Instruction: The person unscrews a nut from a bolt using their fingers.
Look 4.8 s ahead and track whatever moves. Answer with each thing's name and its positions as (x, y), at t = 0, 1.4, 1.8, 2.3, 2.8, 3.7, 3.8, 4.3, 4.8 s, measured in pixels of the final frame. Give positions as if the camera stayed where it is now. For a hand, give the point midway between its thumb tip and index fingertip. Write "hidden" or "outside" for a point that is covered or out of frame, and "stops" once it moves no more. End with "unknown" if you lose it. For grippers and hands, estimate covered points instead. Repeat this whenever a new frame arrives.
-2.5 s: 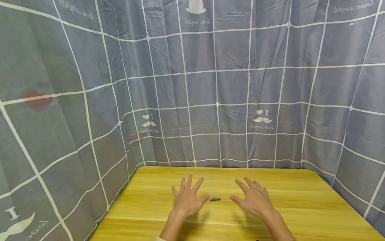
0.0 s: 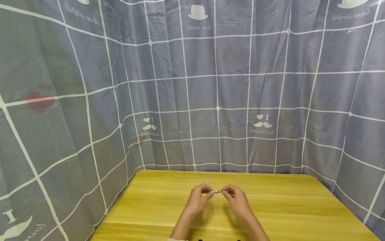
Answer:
metal bolt: (218, 191) (219, 181) stops
small metal nut: (215, 191) (219, 181) stops
left hand: (212, 193) (217, 182) (217, 182) (214, 181) stops
right hand: (220, 193) (219, 181) (218, 179) stops

